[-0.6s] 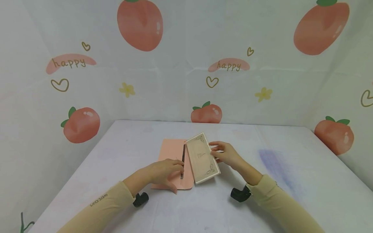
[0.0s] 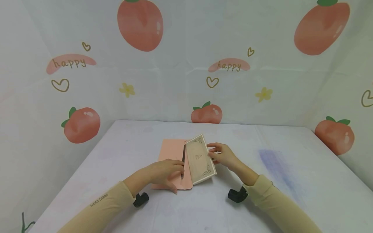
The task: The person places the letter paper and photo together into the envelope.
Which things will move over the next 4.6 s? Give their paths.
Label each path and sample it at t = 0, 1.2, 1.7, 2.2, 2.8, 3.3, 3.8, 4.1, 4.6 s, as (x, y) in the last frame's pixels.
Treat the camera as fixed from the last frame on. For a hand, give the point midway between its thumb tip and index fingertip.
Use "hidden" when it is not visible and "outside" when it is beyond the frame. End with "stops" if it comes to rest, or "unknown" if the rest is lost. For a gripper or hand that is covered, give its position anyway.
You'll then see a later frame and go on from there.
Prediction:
beige letter paper with ornate border, stacked with photo: (200, 159) (194, 160) (192, 161) (192, 161) (191, 161) (191, 161) stops
right hand: (206, 151) (202, 155) (200, 156) (199, 156) (198, 157) (196, 157) (195, 158) stops

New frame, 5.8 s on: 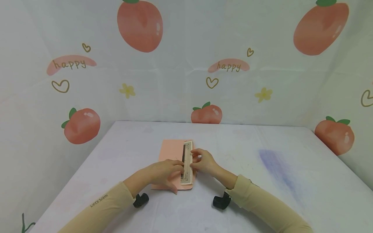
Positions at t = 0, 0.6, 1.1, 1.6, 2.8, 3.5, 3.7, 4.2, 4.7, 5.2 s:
right hand: (189, 160) (188, 161) (187, 160) (186, 161) (183, 161) stops

